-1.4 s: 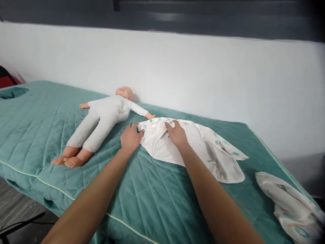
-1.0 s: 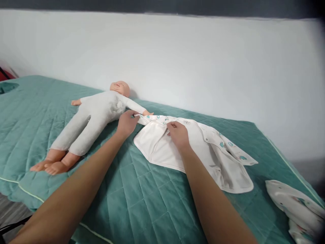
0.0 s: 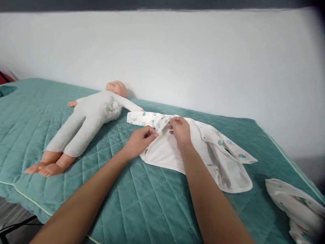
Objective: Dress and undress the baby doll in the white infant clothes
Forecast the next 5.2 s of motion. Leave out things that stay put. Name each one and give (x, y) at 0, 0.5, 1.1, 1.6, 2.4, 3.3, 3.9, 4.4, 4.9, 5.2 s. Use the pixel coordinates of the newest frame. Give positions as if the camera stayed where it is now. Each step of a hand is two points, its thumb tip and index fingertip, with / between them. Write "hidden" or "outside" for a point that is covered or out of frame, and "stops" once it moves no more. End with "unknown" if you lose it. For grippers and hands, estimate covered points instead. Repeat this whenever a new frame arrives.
white patterned infant shirt: (192, 146) (194, 148) (189, 149) (185, 143) (179, 146) stops
left hand: (158, 134)/(155, 137) (162, 158)/(164, 154) (166, 154)/(172, 151) (135, 125)/(135, 127) (150, 136)/(148, 145) (149, 135)/(147, 142) (149, 134)/(147, 142) (149, 135)/(147, 143) (149, 135)/(147, 143) (146, 132)/(145, 139)
right hand: (170, 121)/(171, 121) (177, 121)/(180, 119) (180, 124)/(183, 120) (161, 126)/(160, 117) (228, 146)/(239, 141) (227, 150)/(236, 143) unknown

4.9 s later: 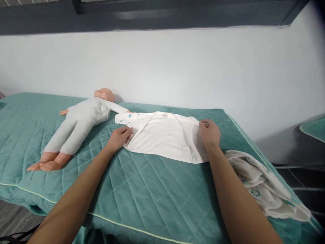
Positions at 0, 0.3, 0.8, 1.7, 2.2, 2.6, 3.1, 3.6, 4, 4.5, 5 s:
baby doll: (83, 117) (83, 117) (83, 117) (138, 123) (166, 126) (167, 126) (171, 129) (175, 128) (181, 128) (182, 128) (175, 126)
white patterned infant shirt: (164, 138) (163, 137) (166, 132) (166, 132) (166, 132) (166, 132) (147, 142) (148, 137) (148, 136) (150, 137) (151, 135)
left hand: (133, 128)/(133, 135) (130, 126)/(131, 133) (72, 103)/(76, 102) unknown
right hand: (202, 124)/(202, 122) (190, 127)/(188, 122) (126, 118)/(128, 110) unknown

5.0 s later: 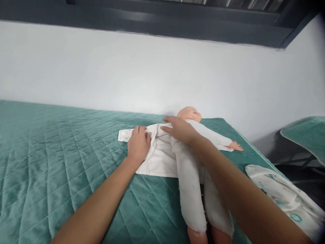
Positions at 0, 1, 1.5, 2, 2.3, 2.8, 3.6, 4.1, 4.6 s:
baby doll: (198, 146) (183, 144) (177, 147) (176, 149) (176, 147) (177, 147) (177, 150) (178, 149) (169, 146)
white patterned infant shirt: (162, 153) (174, 160) (270, 193) hidden (219, 167) (215, 167) (233, 169) (261, 171) (225, 160)
left hand: (150, 133)/(148, 131) (152, 133)/(152, 134) (169, 123)/(169, 126) (175, 167)/(176, 155) (181, 181)/(183, 169) (171, 178)/(172, 166) (172, 137)/(170, 132) (203, 128)/(200, 124) (198, 133)/(202, 128)
right hand: (164, 126)/(164, 121) (201, 133)/(197, 126) (188, 140)/(184, 128) (188, 140)/(185, 128) (190, 137)/(186, 128) (188, 138)/(187, 132) (187, 140)/(189, 136) (208, 131)/(202, 137) (226, 143)/(226, 138)

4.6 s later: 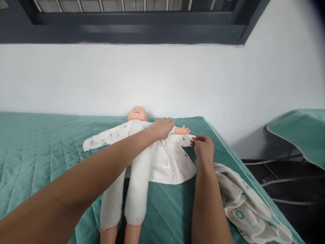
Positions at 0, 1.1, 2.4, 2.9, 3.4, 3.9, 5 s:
baby doll: (135, 146) (132, 145) (131, 153) stops
white patterned infant shirt: (164, 156) hidden (142, 140) (124, 141) (130, 143) (133, 143) (120, 146)
left hand: (165, 132)/(171, 127) (164, 135)/(166, 133) (127, 118)/(131, 117) (104, 157)/(109, 156) (107, 178)/(110, 163) (107, 175)/(109, 175) (105, 172)/(108, 168)

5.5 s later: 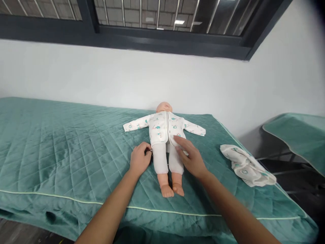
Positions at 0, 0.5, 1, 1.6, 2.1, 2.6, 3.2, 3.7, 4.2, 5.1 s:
white patterned infant shirt: (166, 127) (166, 129) (166, 129) (166, 130) (166, 131) (166, 129) (167, 129) (177, 130) (183, 131) (186, 136)
left hand: (147, 150)/(151, 150) (147, 148)/(150, 149) (144, 146)/(145, 143) (126, 128)/(125, 122) (121, 126)/(121, 121) (122, 127)/(122, 124) (139, 132)/(140, 128) (153, 141)/(151, 139) (136, 133)/(134, 140) (133, 134)/(130, 144)
right hand: (178, 146)/(174, 137) (190, 123)/(186, 125) (207, 128)/(206, 125) stops

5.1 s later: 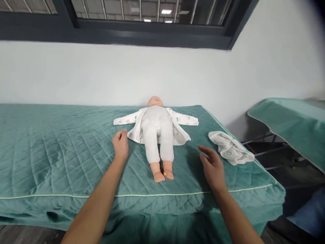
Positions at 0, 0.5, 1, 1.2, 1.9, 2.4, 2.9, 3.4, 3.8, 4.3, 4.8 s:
white patterned infant shirt: (177, 126) (177, 126) (174, 124) (173, 121) (173, 117) (172, 117) (173, 119) (174, 119) (176, 119) (174, 123) (174, 123)
left hand: (125, 129)/(124, 140) (134, 131)/(134, 130) (140, 134)/(140, 135) (140, 133)/(142, 133) (146, 117)/(148, 121) (149, 119)/(149, 117) (141, 117)/(142, 124) (138, 118)/(135, 121) (130, 121)/(125, 119) (132, 129)/(132, 126) (163, 159)/(169, 153)
right hand: (200, 153)/(201, 147) (192, 143)/(195, 138) (181, 133)/(176, 132) (178, 134)/(174, 134) (172, 120)/(172, 126) (172, 121)/(170, 120) (175, 121)/(176, 120) (178, 121)/(181, 119) (184, 122)/(187, 118) (197, 139)/(195, 131) (235, 156)/(232, 149)

